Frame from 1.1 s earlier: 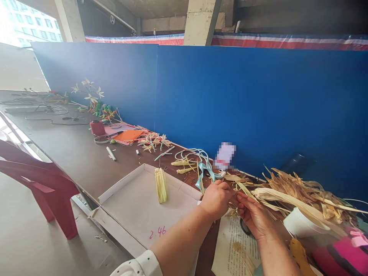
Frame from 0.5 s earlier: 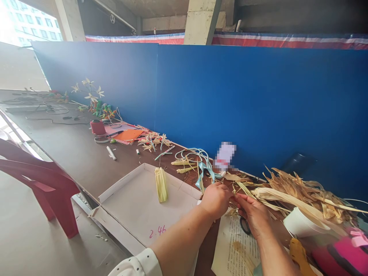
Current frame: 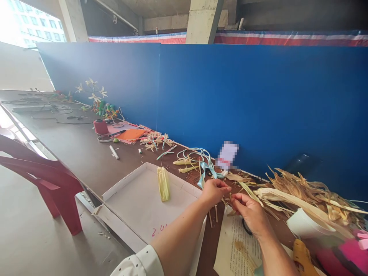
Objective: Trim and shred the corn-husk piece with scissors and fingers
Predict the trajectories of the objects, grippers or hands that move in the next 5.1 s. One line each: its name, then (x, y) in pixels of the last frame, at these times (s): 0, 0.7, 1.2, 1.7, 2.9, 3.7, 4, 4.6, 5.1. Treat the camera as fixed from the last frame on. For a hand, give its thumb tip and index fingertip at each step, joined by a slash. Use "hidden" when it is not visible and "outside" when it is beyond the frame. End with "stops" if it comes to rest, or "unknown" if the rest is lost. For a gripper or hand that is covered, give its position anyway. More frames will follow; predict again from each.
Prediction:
thin corn-husk strip: (231, 195) (229, 189) (229, 190) (227, 189) (229, 188) (235, 191) (233, 193) (237, 190) (235, 193)
left hand: (230, 188)/(228, 189) (223, 177)/(221, 180) (225, 175)/(220, 178) (220, 174)/(218, 176) (223, 175)/(221, 177) (231, 190)/(236, 191) (228, 191)/(231, 191) (234, 192)/(238, 185) (232, 192)/(235, 192)
right hand: (232, 197)/(230, 198) (235, 196)/(234, 196) (234, 193)/(232, 191) (232, 193)/(229, 192) unknown

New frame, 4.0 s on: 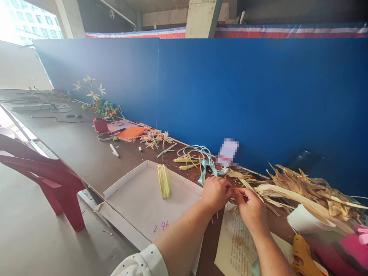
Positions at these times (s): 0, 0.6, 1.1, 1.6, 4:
thin corn-husk strip: (234, 189) (238, 187) (236, 190) (235, 188) (232, 179)
left hand: (229, 188)/(231, 188) (234, 189)/(238, 182) (233, 189)/(236, 189) (230, 187)/(233, 187) (223, 178)/(223, 179)

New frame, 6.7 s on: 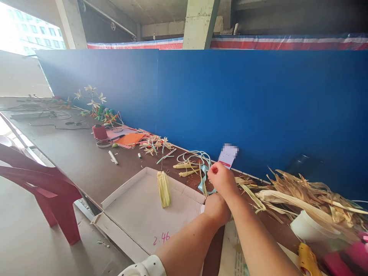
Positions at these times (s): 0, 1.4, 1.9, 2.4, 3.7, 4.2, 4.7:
thin corn-husk strip: hidden (237, 192) (237, 193) (239, 196) (238, 197) (236, 196) (232, 204)
left hand: (231, 204)/(230, 204) (234, 194)/(232, 195) (235, 196)/(232, 196) (238, 199)/(234, 199) (241, 200)/(235, 200) (230, 197)/(231, 199) (231, 199)/(231, 201)
right hand: (211, 171)/(210, 172) (240, 196)/(241, 196) (240, 196)/(242, 196) (242, 195)/(244, 195) (241, 196)/(242, 195) (247, 196)/(253, 188) (234, 206)/(234, 204)

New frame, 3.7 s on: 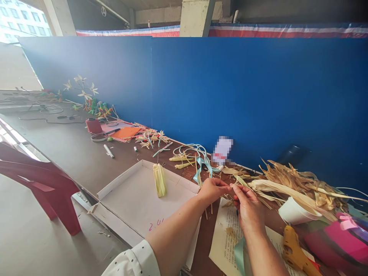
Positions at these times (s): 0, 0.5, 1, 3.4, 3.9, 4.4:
thin corn-husk strip: (231, 186) (229, 185) (225, 192) (227, 186) stops
left hand: (233, 189)/(228, 189) (223, 186)/(224, 188) (224, 188)/(224, 190) (227, 186)/(226, 188) stops
right hand: (233, 185)/(235, 184) (239, 184)/(245, 177) (227, 194)/(227, 192) unknown

